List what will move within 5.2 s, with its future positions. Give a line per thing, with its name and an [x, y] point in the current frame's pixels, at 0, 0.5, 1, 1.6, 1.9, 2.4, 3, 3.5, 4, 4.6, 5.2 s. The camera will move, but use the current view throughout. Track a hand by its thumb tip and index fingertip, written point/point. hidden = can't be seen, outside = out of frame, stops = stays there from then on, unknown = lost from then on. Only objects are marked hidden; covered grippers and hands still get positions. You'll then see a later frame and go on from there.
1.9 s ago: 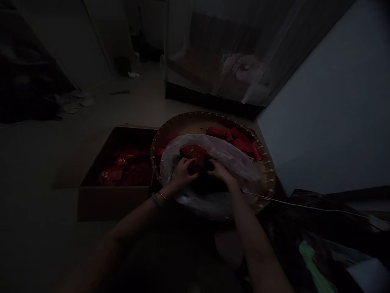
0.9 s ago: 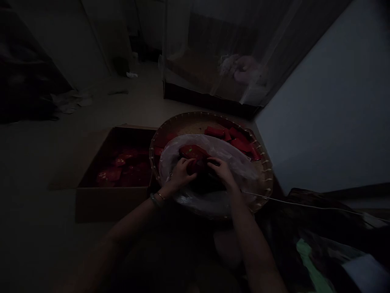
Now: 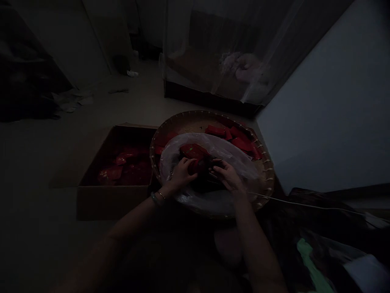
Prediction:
red foil pouch: [194, 166] [196, 166] [196, 167] [196, 168] [196, 168] [196, 169] [197, 170] [207, 169] [205, 174] [202, 174] [202, 177]
left hand: [197, 174]/[198, 160] [197, 174]/[199, 161] [197, 176]/[199, 161] [198, 176]/[200, 162] [198, 176]/[200, 162] [198, 176]/[199, 162] [199, 177]/[199, 162] [201, 177]/[199, 180] [204, 184]/[205, 180] [203, 186]/[205, 179] [205, 190]/[203, 183]
right hand: [213, 168]/[214, 162] [207, 171]/[203, 159] [207, 170]/[201, 158] [203, 169]/[201, 160] [202, 171]/[202, 156] [204, 167]/[200, 165] [196, 170]/[199, 171] [217, 167]/[216, 169] [205, 175]/[202, 173] [206, 173]/[206, 177] [202, 163]/[204, 168]

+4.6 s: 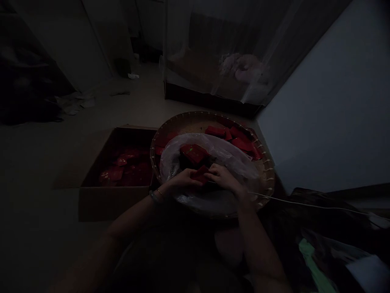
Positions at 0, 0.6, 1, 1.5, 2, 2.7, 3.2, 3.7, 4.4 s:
red foil pouch: [201, 174] [202, 177] [201, 170] [200, 171] [207, 180] [208, 178] [208, 178] [208, 180] [200, 167]
left hand: [203, 186]/[204, 179] [204, 189]/[203, 183] [203, 183]/[202, 177] [200, 183]/[202, 174] [208, 193]/[213, 182] [206, 192]/[210, 185] [206, 191]/[211, 184] [206, 193]/[210, 185] [203, 178]/[203, 173]
right hand: [205, 173]/[205, 177] [202, 163]/[204, 168] [216, 178]/[214, 173] [220, 182]/[219, 173] [221, 175]/[220, 166] [221, 171]/[219, 166] [219, 172]/[218, 166] [219, 173]/[217, 168] [223, 180]/[223, 171]

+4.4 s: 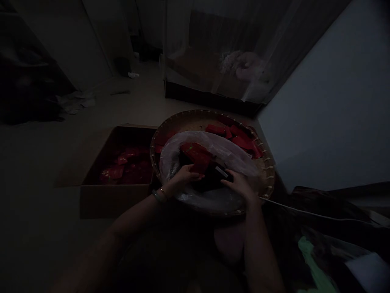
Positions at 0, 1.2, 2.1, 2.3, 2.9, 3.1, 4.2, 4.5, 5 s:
red foil pouch: hidden [195, 155] [203, 166] [204, 166] [206, 167] [205, 166] [196, 164] stops
left hand: [203, 177]/[203, 171] [191, 159]/[194, 156] [200, 170]/[202, 174] [201, 171]/[204, 173] [200, 168]/[200, 166] [200, 167]/[203, 164] [196, 170]/[195, 156] stops
right hand: [223, 178]/[223, 170] [196, 160]/[196, 155] [211, 164]/[209, 155] [211, 163]/[212, 161] [211, 169]/[211, 170] [212, 170]/[209, 168] [213, 179]/[207, 175] [206, 179]/[201, 167] [204, 179]/[196, 172]

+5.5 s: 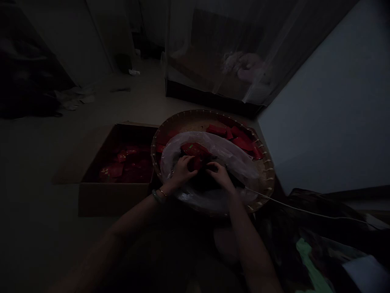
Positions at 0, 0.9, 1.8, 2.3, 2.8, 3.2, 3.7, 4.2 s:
red foil pouch: [195, 164] [197, 166] [199, 169] [199, 168] [199, 172] [199, 171] [201, 170] [202, 169]
left hand: [197, 170]/[196, 156] [198, 173]/[199, 159] [198, 175]/[201, 163] [201, 176]/[202, 155] [199, 177]/[206, 166] [197, 170]/[202, 169] stops
right hand: [206, 171]/[206, 165] [218, 171]/[219, 162] [214, 175]/[212, 165] [215, 170]/[215, 162] [221, 169]/[221, 163] [217, 169]/[214, 161] [213, 173]/[204, 165] [210, 170]/[201, 166]

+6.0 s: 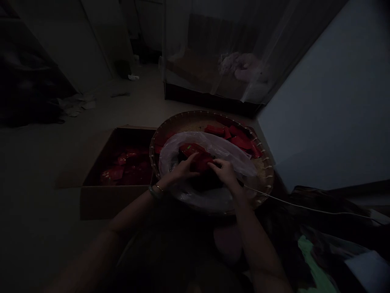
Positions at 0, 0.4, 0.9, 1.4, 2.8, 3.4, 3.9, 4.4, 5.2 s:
red foil pouch: [202, 165] [207, 173] [207, 170] [203, 171] [202, 174] [198, 167] [208, 177] stops
black corded heat sealer: hidden hidden hidden hidden [231, 178] [224, 176] [227, 171] stops
left hand: [199, 175]/[201, 158] [199, 183]/[203, 176] [201, 181]/[203, 175] [204, 182]/[205, 177] [202, 188]/[203, 179] [201, 179]/[202, 176] [205, 191]/[208, 187] stops
right hand: [208, 164]/[207, 163] [210, 175]/[208, 174] [216, 167]/[217, 170] [209, 165]/[212, 162] [206, 159]/[210, 168] [219, 178]/[217, 168] [220, 175]/[218, 168] [219, 173]/[217, 168] [218, 173]/[217, 167]

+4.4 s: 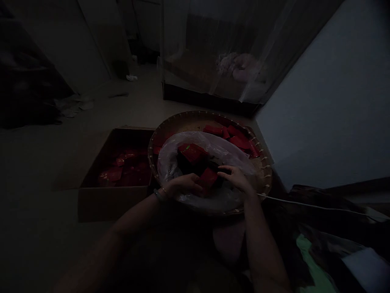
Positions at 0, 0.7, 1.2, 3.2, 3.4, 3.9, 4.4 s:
red foil pouch: [208, 179] [206, 178] [207, 176] [185, 163] [127, 162] hidden hidden
red foil pouch: hidden hidden [193, 156] [191, 151] [199, 159] [199, 163] [200, 165]
black corded heat sealer: [225, 171] [225, 172] [236, 175] [226, 178] stops
left hand: [204, 192]/[207, 189] [203, 191]/[205, 190] [202, 188]/[202, 186] [186, 168]/[188, 166] [162, 155]/[165, 149] [193, 168]/[195, 168] [194, 169]/[195, 168]
right hand: [218, 173]/[216, 168] [217, 173]/[216, 167] [227, 176]/[225, 168] [198, 153]/[195, 152] [206, 157]/[204, 156] [206, 162]/[205, 154] [206, 162]/[205, 161]

